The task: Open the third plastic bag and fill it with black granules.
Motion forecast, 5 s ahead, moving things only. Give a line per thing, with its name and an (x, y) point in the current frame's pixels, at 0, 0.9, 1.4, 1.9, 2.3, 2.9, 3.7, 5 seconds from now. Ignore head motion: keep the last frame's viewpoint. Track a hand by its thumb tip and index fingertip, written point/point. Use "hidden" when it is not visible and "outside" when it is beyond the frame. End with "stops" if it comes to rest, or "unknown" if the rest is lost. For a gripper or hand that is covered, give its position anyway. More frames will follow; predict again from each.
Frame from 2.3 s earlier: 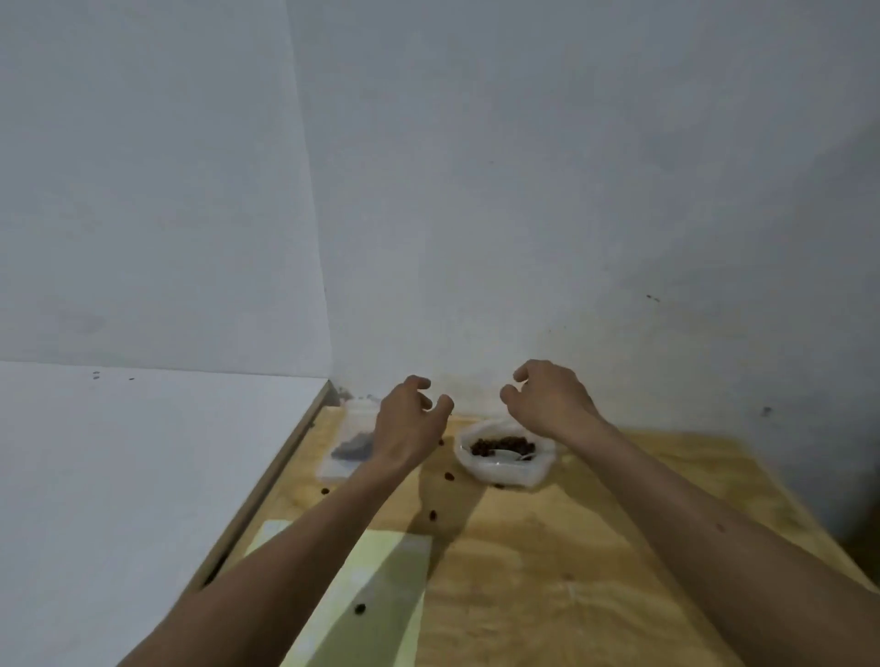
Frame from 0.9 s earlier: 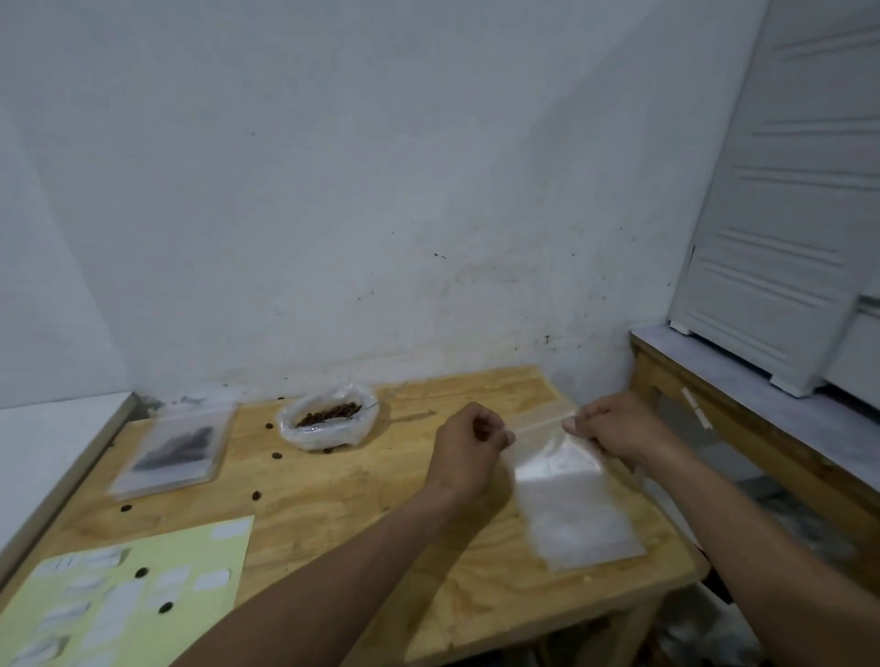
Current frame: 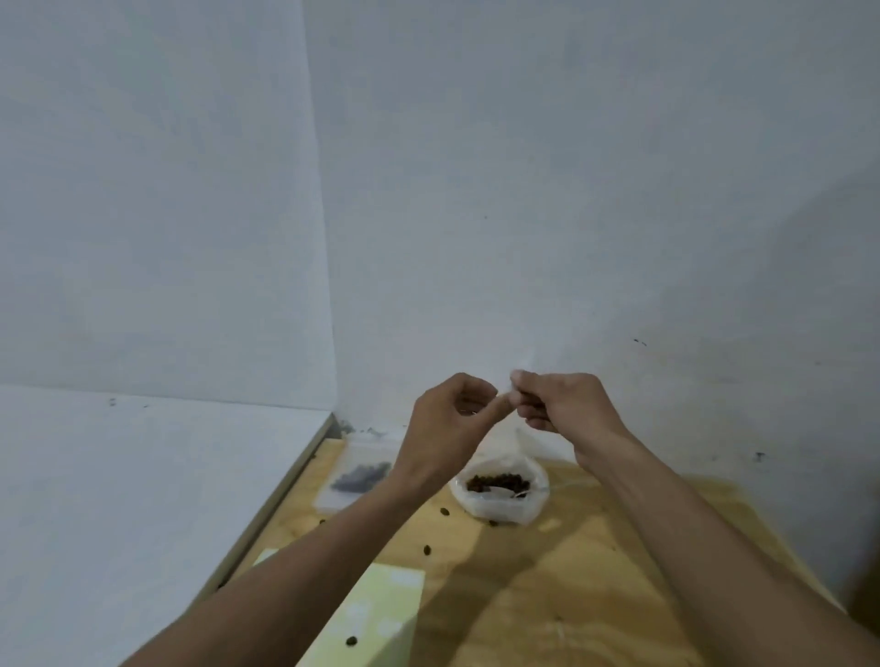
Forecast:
clear zip plastic bag: (506, 424) (494, 427) (489, 431) (480, 437) (478, 443) (416, 495) (441, 498) (405, 475)
metal spoon: (536, 491) (536, 491) (536, 491) (536, 491) (536, 491) (528, 476) (542, 471) (495, 386)
left hand: (518, 396)/(498, 399) (473, 401)/(486, 408) (497, 469)/(486, 377) (499, 464)/(471, 392) (497, 462)/(479, 408) (480, 462)/(453, 443) (498, 462)/(468, 451) (459, 430)/(436, 424)
right hand: (514, 376)/(512, 397) (501, 396)/(510, 409) (500, 420)/(477, 406) (496, 428)/(515, 434) (469, 432)/(503, 442) (548, 461)/(576, 475) (572, 450)/(581, 475) (521, 369)/(520, 392)

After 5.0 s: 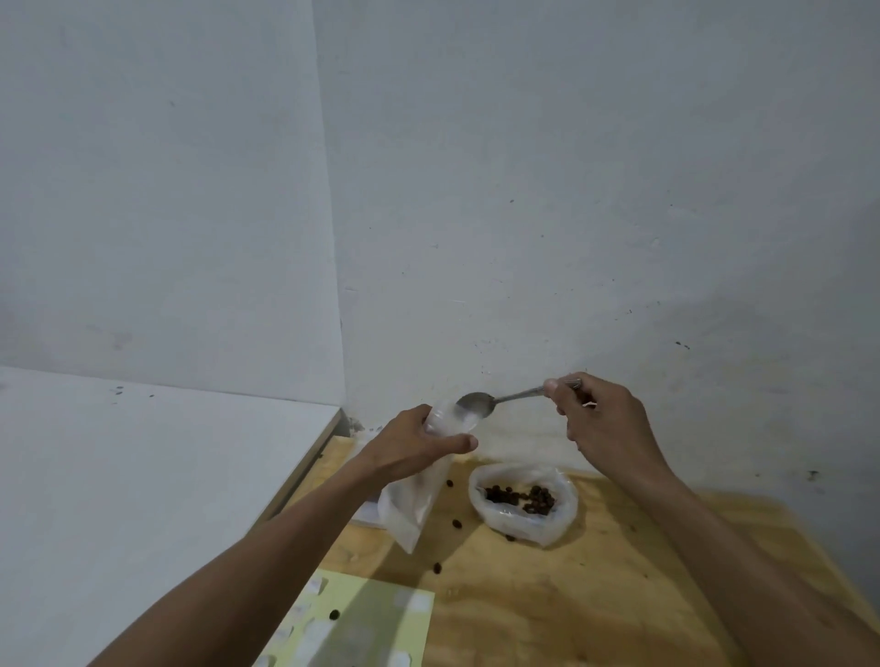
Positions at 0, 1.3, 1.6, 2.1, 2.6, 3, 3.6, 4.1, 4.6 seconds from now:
clear zip plastic bag: (417, 487) (438, 499) (417, 495) (403, 501) (431, 498) (476, 502) (450, 505) (435, 494) (422, 487)
metal spoon: (520, 395) (571, 459) (535, 417) (501, 416) (580, 462) (583, 496) (584, 466) (528, 405) (548, 406)
left hand: (477, 441)/(451, 431) (492, 450)/(468, 441) (472, 451)/(452, 453) (459, 451)/(433, 455) (480, 446)/(452, 449) (522, 451)/(487, 441) (501, 453)/(476, 442) (487, 445)/(460, 444) (471, 427)/(445, 426)
right hand: (551, 377)/(548, 404) (616, 452)/(610, 468) (584, 409)/(575, 424) (537, 396)/(530, 421) (612, 426)/(616, 455) (625, 478)/(633, 512) (632, 454)/(620, 472) (568, 383)/(562, 410) (593, 379)/(589, 409)

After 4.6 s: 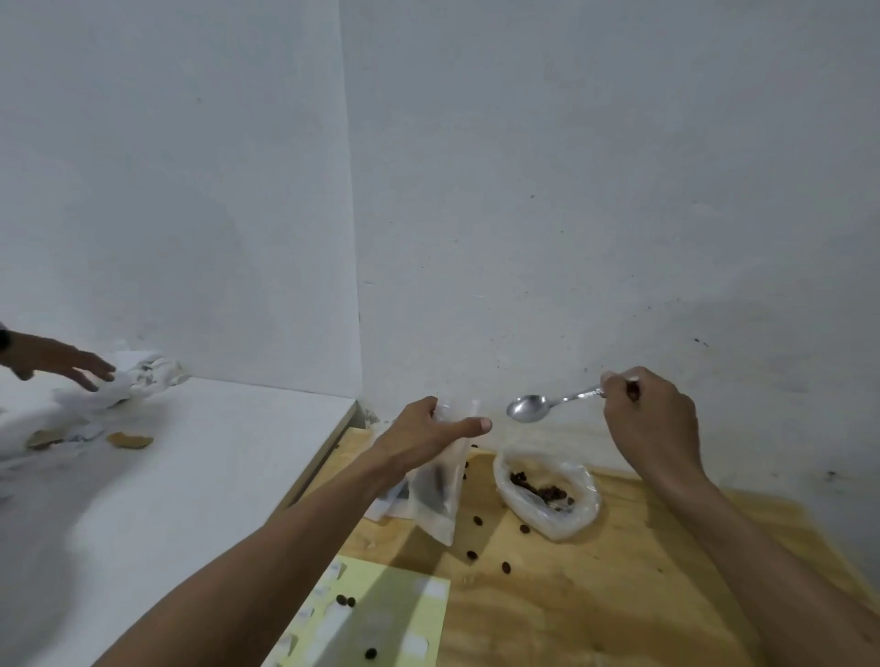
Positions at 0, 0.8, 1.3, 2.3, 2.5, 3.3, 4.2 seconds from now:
clear zip plastic bag: (440, 477) (494, 467) (464, 470) (438, 468) (433, 466) (386, 454) (386, 461)
metal spoon: (567, 399) hidden hidden hidden hidden (587, 494) (587, 494)
left hand: (489, 419)/(462, 418) (529, 400)/(490, 411) (461, 391)/(464, 404) (441, 388)/(445, 401) (436, 384)/(439, 398) (360, 448)/(358, 448) (366, 470)/(350, 467)
right hand: (612, 373)/(607, 403) (526, 457)/(539, 438) (497, 437)/(510, 419) (486, 421)/(486, 434) (481, 415)/(484, 425) (405, 463)/(407, 472) (401, 458)/(423, 459)

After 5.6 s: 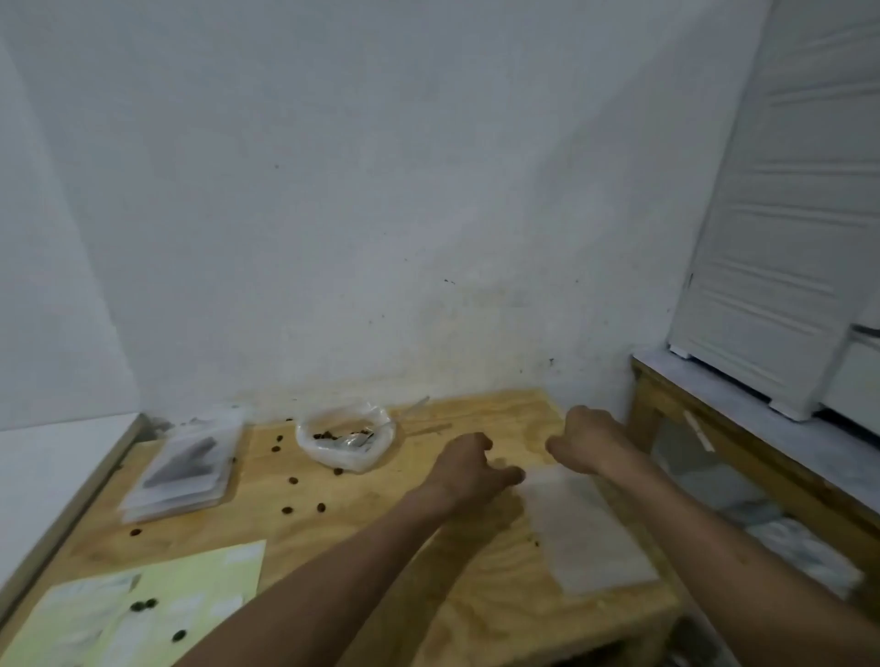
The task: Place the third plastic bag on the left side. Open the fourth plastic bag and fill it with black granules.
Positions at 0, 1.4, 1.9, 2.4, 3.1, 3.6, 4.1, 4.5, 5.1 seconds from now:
clear zip plastic bag: (584, 528) (371, 373) (330, 389) (329, 384) (320, 376) (310, 363) (319, 358) (320, 362) (322, 369)
left hand: (525, 471)/(487, 445) (369, 345)/(364, 348) (312, 360)/(316, 360) (309, 355)/(319, 368) (311, 378)/(328, 388) (304, 340)/(305, 339) (337, 390)/(316, 324) (343, 397)/(320, 322) (344, 411)/(323, 334)
right hand: (555, 440)/(574, 450) (401, 325)/(394, 341) (329, 336)/(322, 357) (331, 343)/(320, 367) (343, 359)/(343, 382) (334, 349)/(320, 339) (331, 348)/(337, 333) (341, 363)/(312, 361) (312, 359)/(316, 366)

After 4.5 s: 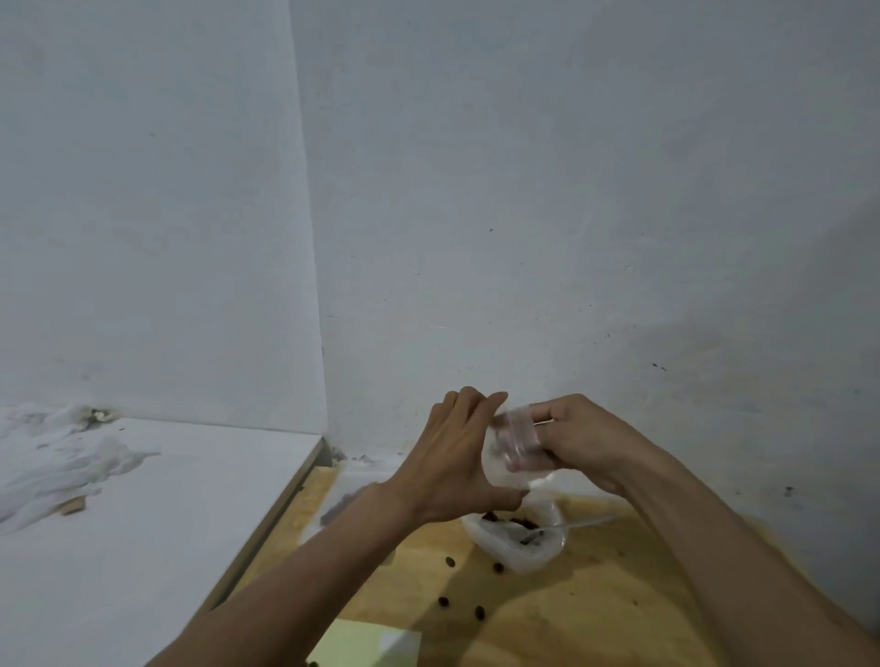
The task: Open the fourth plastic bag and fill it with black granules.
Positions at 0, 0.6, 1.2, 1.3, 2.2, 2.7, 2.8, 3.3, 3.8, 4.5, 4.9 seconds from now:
clear zip plastic bag: (509, 454) (509, 459) (434, 537) (430, 546) (445, 536) (425, 534) (422, 533) (427, 542) (450, 548) (440, 537) (431, 549)
metal spoon: (561, 527) (561, 527) (562, 526) (564, 518) (569, 524) (575, 522) (573, 508) (536, 451) (568, 520) (581, 500) (571, 521)
left hand: (524, 494)/(506, 397) (518, 507)/(503, 408) (518, 518)/(482, 497) (513, 516)/(478, 511) (518, 500)/(479, 494) (490, 498)/(447, 452) (488, 499)/(447, 446) (495, 511)/(459, 452) (517, 514)/(476, 478) (499, 498)/(472, 480) (494, 510)/(463, 476)
right hand: (527, 453)/(496, 445) (498, 444)/(497, 449) (573, 519)/(599, 548) (576, 511)/(594, 533) (602, 513)/(595, 539) (613, 504)/(610, 529) (615, 495)/(612, 519) (565, 422)/(567, 459) (596, 487)/(610, 525) (620, 486)/(615, 512) (611, 509)/(608, 533)

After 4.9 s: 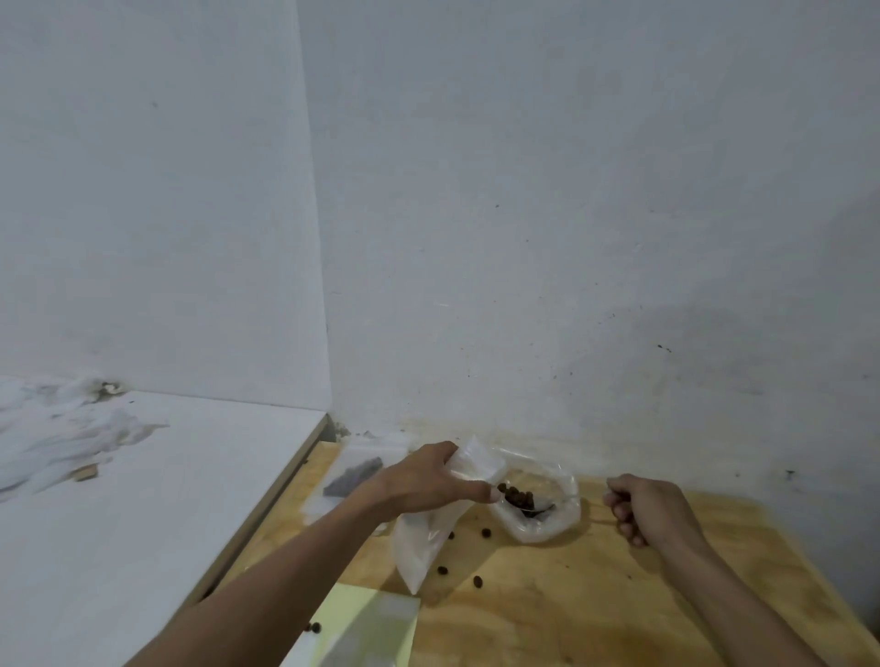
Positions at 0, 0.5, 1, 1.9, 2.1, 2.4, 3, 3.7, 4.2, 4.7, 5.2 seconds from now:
clear zip plastic bag: (432, 521) (436, 523) (455, 526) (447, 519) (442, 517) (450, 517) (453, 506) (475, 504) (479, 504) (474, 520) (453, 481)
metal spoon: (571, 496) (549, 435) (579, 499) (588, 466) (580, 433) (553, 414) (554, 528) (559, 547) stops
left hand: (495, 485)/(465, 452) (508, 498)/(471, 452) (529, 496)/(488, 461) (513, 482)/(476, 459) (507, 486)/(474, 469) (517, 482)/(479, 468) (509, 454)/(457, 423) (540, 469)/(488, 409) (473, 421)/(475, 434) (481, 428)/(482, 444) (441, 398)/(447, 411)
right hand: (611, 486)/(607, 510) (583, 408)/(582, 444) (612, 464)/(621, 503) (633, 458)/(626, 482) (626, 420)/(621, 444) (587, 391)/(584, 425) (570, 541)/(581, 542) (517, 430)/(527, 428) (516, 444)/(522, 428) (494, 437)/(522, 461) (500, 426)/(503, 438)

